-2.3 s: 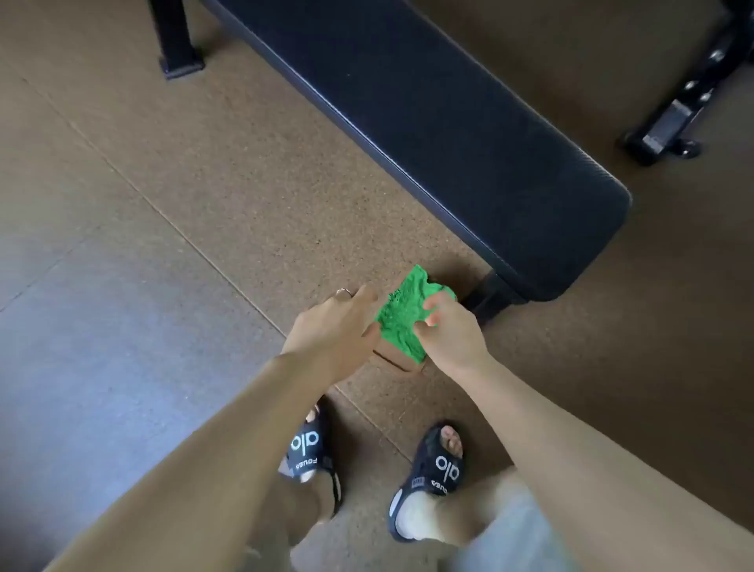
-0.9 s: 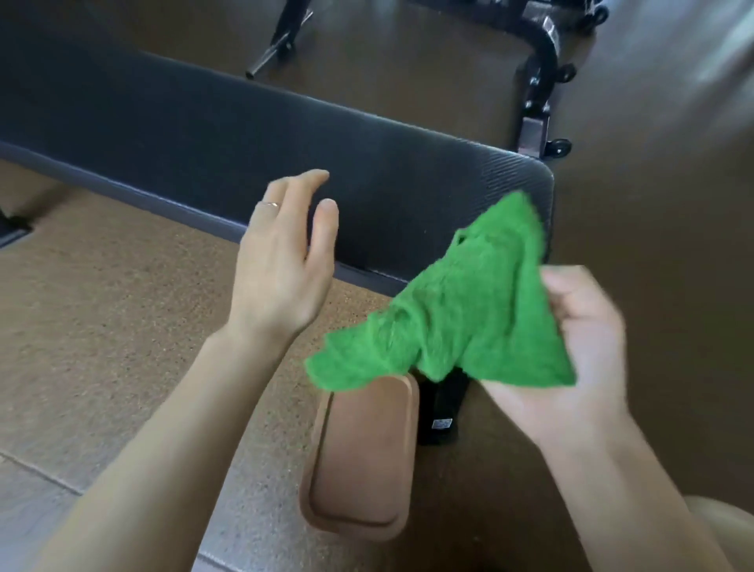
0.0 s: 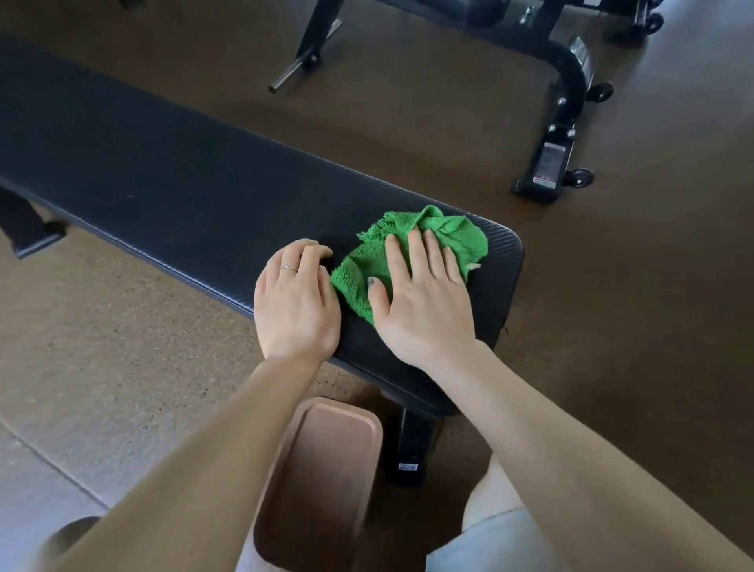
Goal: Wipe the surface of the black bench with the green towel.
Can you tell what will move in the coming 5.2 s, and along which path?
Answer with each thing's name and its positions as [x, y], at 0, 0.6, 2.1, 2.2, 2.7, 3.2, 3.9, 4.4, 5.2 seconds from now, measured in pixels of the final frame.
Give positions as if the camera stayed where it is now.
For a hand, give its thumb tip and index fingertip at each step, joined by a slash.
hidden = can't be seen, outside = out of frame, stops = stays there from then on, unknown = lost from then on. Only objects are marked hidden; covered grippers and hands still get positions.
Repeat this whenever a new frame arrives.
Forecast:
green towel: [409, 257] [423, 309] [472, 268] [478, 243] [467, 268] [417, 293] [383, 221] [420, 309] [299, 238]
left hand: [312, 268]/[321, 259] [309, 274]/[320, 262] [310, 273]/[320, 259] [310, 274]/[321, 260] [311, 275]/[322, 260] [312, 276]/[323, 261] [306, 276]/[317, 266] [306, 277]/[320, 267] [215, 255]/[229, 247]
right hand: [379, 281]/[397, 244] [392, 359]/[393, 310] [456, 270]/[461, 237] [464, 243]/[473, 214] [454, 259]/[465, 226] [395, 299]/[406, 262] [370, 225]/[370, 197] [387, 330]/[407, 286] [265, 260]/[265, 227]

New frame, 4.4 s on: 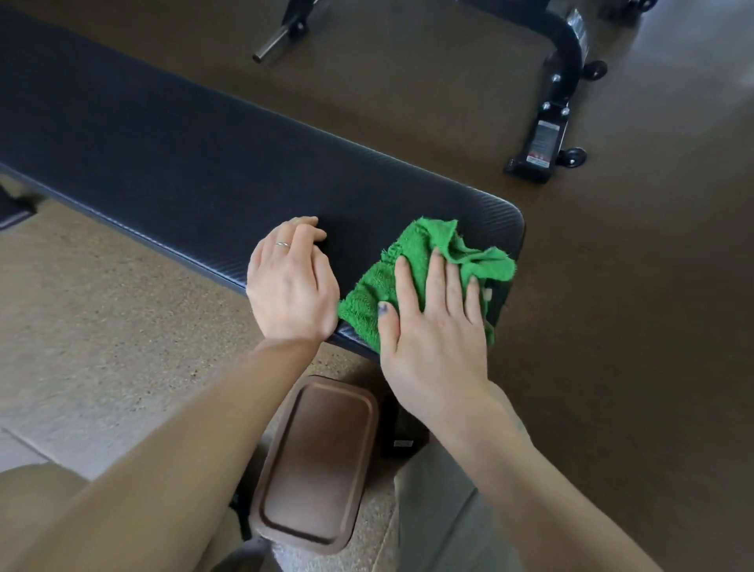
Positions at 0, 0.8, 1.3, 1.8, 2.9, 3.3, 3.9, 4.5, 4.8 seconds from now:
green towel: [422, 283] [294, 211] [306, 250] [258, 248] [268, 149] [276, 148] [268, 161] [244, 221] [389, 286]
left hand: [303, 251]/[317, 241] [204, 229]/[219, 220] [203, 207]/[218, 216] [160, 174]/[173, 187] [167, 179]/[176, 191] [163, 180]/[173, 191] stops
right hand: [389, 304]/[407, 261] [259, 233]/[257, 199] [271, 270]/[276, 236] [218, 276]/[246, 237] [235, 142]/[257, 117] [254, 134]/[269, 113] [230, 160]/[252, 135] [196, 224]/[226, 193] [360, 287]/[402, 262]

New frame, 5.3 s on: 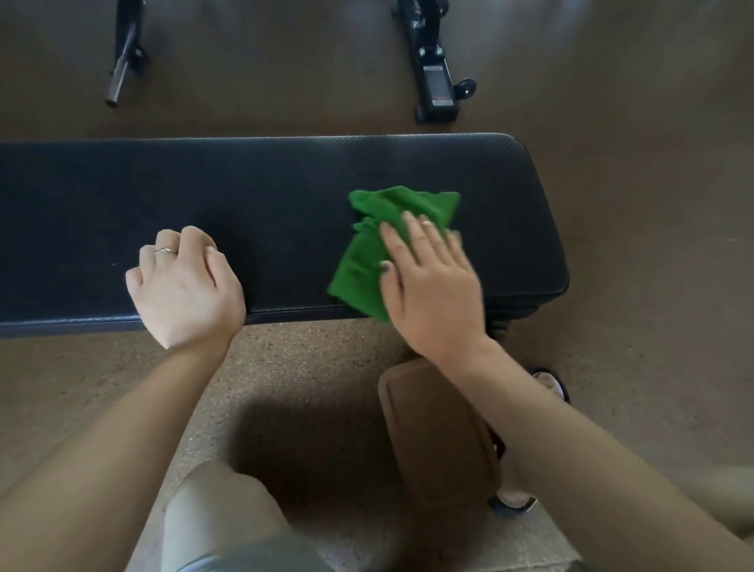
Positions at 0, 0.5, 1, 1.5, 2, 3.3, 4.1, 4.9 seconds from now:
green towel: [395, 248] [304, 237] [287, 230] [244, 268] [192, 179] [181, 264] [134, 175] [90, 210]
left hand: [198, 254]/[204, 259] [200, 249]/[208, 258] [100, 240]/[118, 254] [100, 243]/[116, 257] [95, 241]/[113, 254] [9, 227]/[40, 244] outside/[9, 245] outside
right hand: [390, 262]/[394, 228] [266, 260]/[266, 219] [249, 250]/[246, 214] [218, 302]/[206, 264] [160, 191]/[148, 162] [143, 287]/[165, 240] [93, 180]/[102, 146] [56, 235]/[66, 200]

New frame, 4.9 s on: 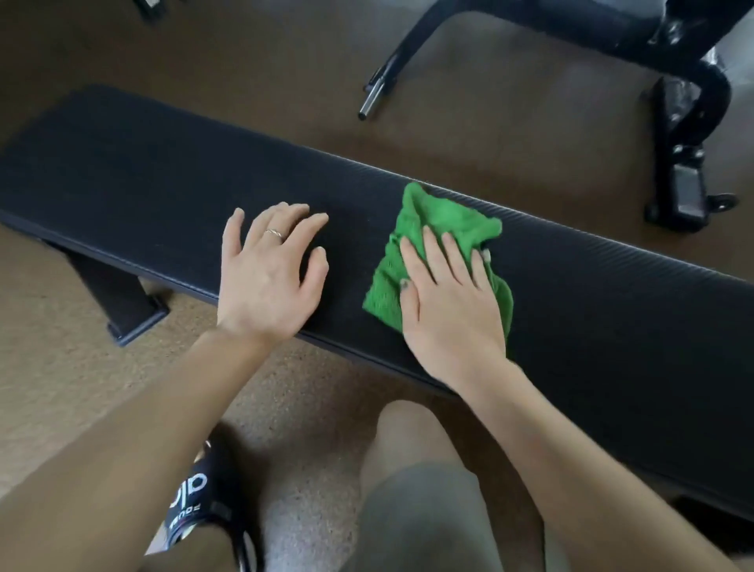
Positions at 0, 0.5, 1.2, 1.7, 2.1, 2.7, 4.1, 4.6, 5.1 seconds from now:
green towel: [438, 264] [397, 208] [380, 221] [368, 297] [444, 311] [439, 305] [392, 253] [343, 216] [303, 273]
left hand: [313, 247]/[317, 222] [305, 253]/[313, 231] [296, 255]/[308, 234] [289, 253]/[305, 232] [285, 254]/[302, 231] [286, 254]/[303, 233] [292, 255]/[304, 234] [185, 216]/[197, 203] [186, 223]/[198, 205]
right hand: [410, 280]/[412, 242] [369, 206]/[367, 175] [351, 220]/[348, 187] [328, 300]/[335, 263] [424, 312]/[428, 270] [411, 307]/[422, 263] [363, 262]/[370, 227] [302, 212]/[300, 182] [261, 290]/[258, 251]

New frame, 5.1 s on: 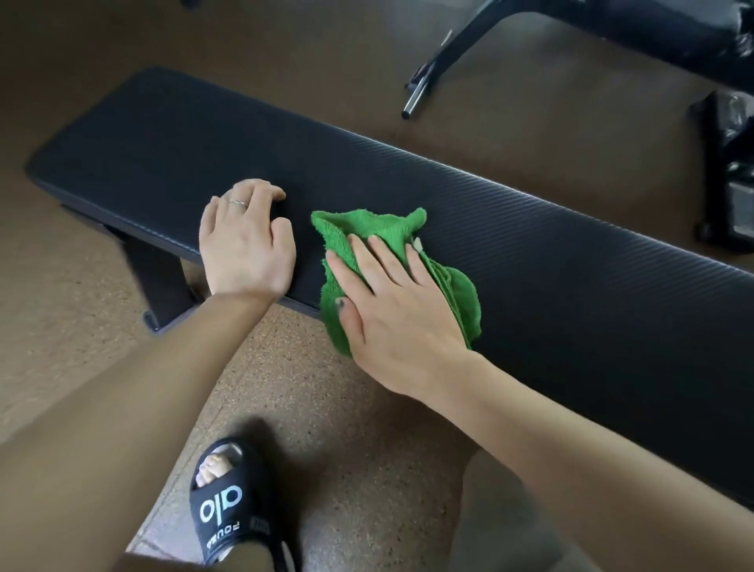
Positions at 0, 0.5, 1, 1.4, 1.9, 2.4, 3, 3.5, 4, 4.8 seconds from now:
green towel: [392, 281] [357, 190] [304, 240] [362, 269] [258, 208] [296, 137] [312, 145] [326, 161] [260, 231] [201, 200]
left hand: [268, 220]/[276, 201] [261, 215]/[276, 200] [185, 168]/[203, 180] [184, 168]/[202, 179] [176, 171]/[197, 182] [176, 172]/[197, 183] [177, 176]/[192, 187] [182, 168]/[200, 185] [85, 141]/[106, 139] [91, 158]/[109, 146]
right hand: [351, 298]/[343, 254] [317, 189]/[318, 159] [254, 236]/[274, 207] [326, 265]/[347, 224] [216, 208]/[231, 172] [261, 116]/[270, 95] [292, 123]/[298, 105] [286, 143]/[302, 116] [206, 234]/[223, 201] [151, 218]/[158, 183]

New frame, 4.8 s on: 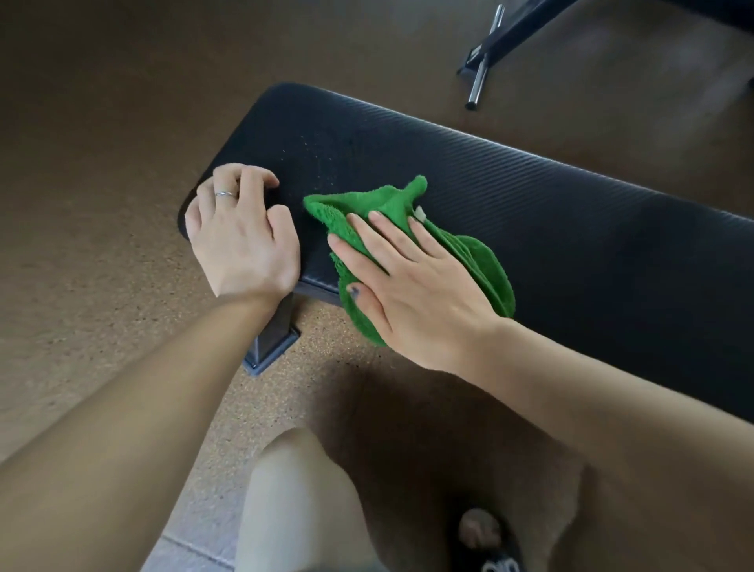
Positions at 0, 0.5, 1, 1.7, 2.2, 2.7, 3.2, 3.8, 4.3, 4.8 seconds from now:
green towel: [406, 256] [395, 258] [302, 182] [270, 226] [224, 203] [266, 175] [444, 168] [303, 110] [410, 141] [431, 159]
left hand: [265, 212]/[269, 193] [262, 213]/[269, 196] [191, 217]/[204, 210] [147, 211]/[211, 218] [128, 206]/[193, 202] [145, 177]/[191, 194] [189, 192]/[200, 182] [177, 199]/[212, 207] [177, 198]/[204, 190] [175, 200]/[200, 188]
right hand: [358, 284]/[343, 236] [360, 286]/[334, 246] [264, 191]/[237, 164] [279, 286]/[222, 243] [178, 221]/[152, 190] [234, 185]/[211, 160] [421, 177]/[419, 144] [281, 102]/[281, 85] [382, 111]/[387, 119] [413, 160]/[421, 126]

